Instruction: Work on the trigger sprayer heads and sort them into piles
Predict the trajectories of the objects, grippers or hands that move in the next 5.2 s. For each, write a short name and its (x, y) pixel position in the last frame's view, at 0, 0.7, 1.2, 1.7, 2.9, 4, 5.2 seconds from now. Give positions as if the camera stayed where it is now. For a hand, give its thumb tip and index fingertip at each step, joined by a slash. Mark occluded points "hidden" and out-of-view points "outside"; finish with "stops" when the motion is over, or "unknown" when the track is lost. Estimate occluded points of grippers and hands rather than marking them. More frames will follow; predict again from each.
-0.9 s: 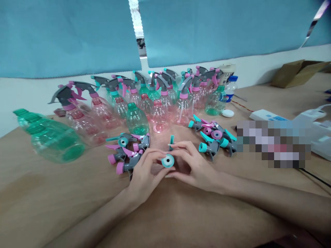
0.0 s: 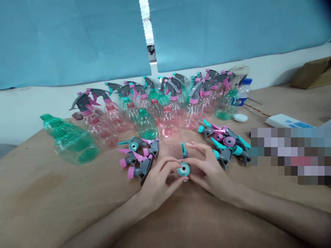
left hand: (184, 177)/(184, 170) (181, 175)/(186, 166) (179, 171)/(185, 167) (176, 168)/(183, 167) (178, 176)/(186, 168) (183, 176)/(186, 171) (183, 179)/(182, 178)
right hand: (188, 172)/(180, 164) (188, 171)/(181, 164) (185, 170)/(178, 163) (185, 170)/(178, 164) (187, 170)/(182, 165) (186, 173)/(181, 166) (186, 175)/(179, 170)

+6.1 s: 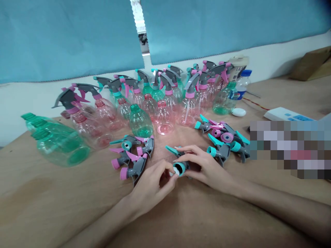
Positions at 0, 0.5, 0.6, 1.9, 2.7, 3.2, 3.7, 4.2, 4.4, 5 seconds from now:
small white sealing disc: (176, 172) (171, 171) (171, 172) (180, 172) (181, 170) (182, 168) (183, 169) (182, 167) (182, 169) (182, 170)
left hand: (173, 175)/(173, 177) (163, 168)/(172, 171) (162, 169)/(173, 172) (181, 189)/(183, 178) (182, 187)/(185, 176) (181, 187)/(185, 174) (179, 181)/(184, 174) (175, 177)/(179, 168) (178, 181)/(183, 169) (178, 183)/(184, 174)

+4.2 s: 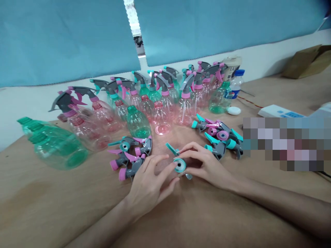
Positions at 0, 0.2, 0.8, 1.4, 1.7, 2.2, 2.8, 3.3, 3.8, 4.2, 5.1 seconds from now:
teal and gray trigger sprayer head: (180, 163) (180, 164) (180, 165) (180, 164) (179, 163) (179, 167) (179, 167) (178, 169) (179, 167) (178, 167) (189, 146)
small white sealing disc: (179, 165) (180, 168) (179, 169) (179, 167) (178, 166) (179, 173) (181, 172) (179, 176) (179, 170) (177, 173) (188, 146)
left hand: (173, 176)/(176, 167) (176, 179)/(180, 168) (176, 182)/(181, 173) (176, 177)/(178, 165) (172, 174)/(173, 162) (175, 176)/(177, 169) (179, 174)/(178, 171) (176, 178)/(179, 171) (173, 170)/(177, 169) (175, 174)/(176, 170) (166, 169)/(169, 166)
right hand: (181, 170)/(177, 162) (181, 172)/(176, 163) (181, 172)/(176, 163) (181, 173)/(176, 163) (181, 172)/(175, 163) (181, 175)/(173, 169) (181, 176)/(174, 168) (181, 179)/(171, 173) (179, 175)/(173, 168) (180, 177)/(173, 170) (192, 157)/(187, 148)

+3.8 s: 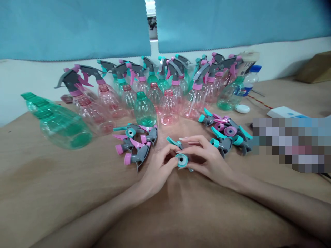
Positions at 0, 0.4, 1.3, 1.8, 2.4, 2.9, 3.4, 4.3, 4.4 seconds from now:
teal and gray trigger sprayer head: (182, 157) (181, 158) (194, 138) (207, 130) (222, 122) stops
teal and gray trigger sprayer head: (130, 131) (130, 131) (130, 131) (130, 131) (130, 131) (131, 136) (158, 125) (179, 158) (180, 158)
small white sealing disc: (182, 161) (179, 163) (192, 138) (206, 130) (222, 120) stops
small white sealing disc: (130, 132) (130, 132) (130, 132) (130, 132) (130, 132) (131, 137) (157, 125) (179, 163) (180, 161)
left hand: (178, 158)/(182, 158) (179, 162)/(181, 158) (172, 156)/(174, 154) (142, 175)/(146, 173) (122, 167)/(125, 155) (121, 174)/(126, 163) (122, 178)/(129, 170) (175, 161)/(174, 161) (175, 162)/(177, 161)
right hand: (184, 164)/(179, 156) (185, 165)/(178, 158) (198, 147)/(194, 139) unknown

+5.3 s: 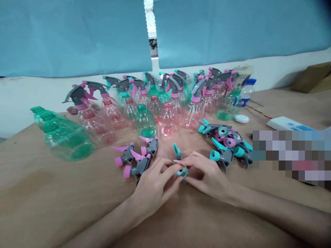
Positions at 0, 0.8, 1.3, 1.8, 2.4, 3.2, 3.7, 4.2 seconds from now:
teal and gray trigger sprayer head: (182, 167) (186, 163) (187, 162) (187, 160) (184, 165) (183, 165) (183, 161) (183, 162)
small white sealing disc: (182, 171) (184, 168) (184, 166) (185, 163) (183, 169) (182, 183) (182, 175) (175, 169)
left hand: (178, 176)/(183, 169) (175, 177)/(181, 167) (178, 178)/(187, 167) (177, 170)/(182, 161) (178, 171)/(182, 168) (178, 186)/(181, 186) (180, 177)/(181, 181) (175, 174)/(173, 171)
right hand: (183, 174)/(178, 167) (184, 170)/(180, 164) (187, 167)/(180, 162) (186, 166)/(183, 159) (182, 173)/(181, 165) (182, 174)/(178, 167) (182, 171)/(179, 161) (181, 171)/(178, 162)

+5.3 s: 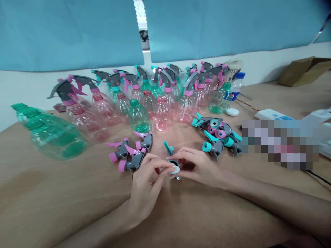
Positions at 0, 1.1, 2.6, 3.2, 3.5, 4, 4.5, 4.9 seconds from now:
teal and gray trigger sprayer head: (174, 162) (175, 163) (177, 160) (177, 160) (176, 162) (176, 160) (178, 159) (178, 154)
small white sealing disc: (175, 169) (174, 166) (177, 162) (176, 164) (175, 166) (175, 163) (178, 162) (178, 157)
left hand: (170, 168)/(173, 169) (172, 168)/(175, 163) (174, 172)/(179, 170) (173, 173)/(176, 176) (173, 170)/(169, 177) (172, 174)/(178, 170) (173, 175)/(181, 168) (174, 173)/(182, 163)
right hand: (173, 175)/(169, 163) (176, 175)/(173, 163) (177, 169)/(173, 159) (179, 169)/(173, 160) (178, 172)/(172, 163) (178, 170)/(173, 159) (180, 167)/(176, 159) (180, 162)/(177, 156)

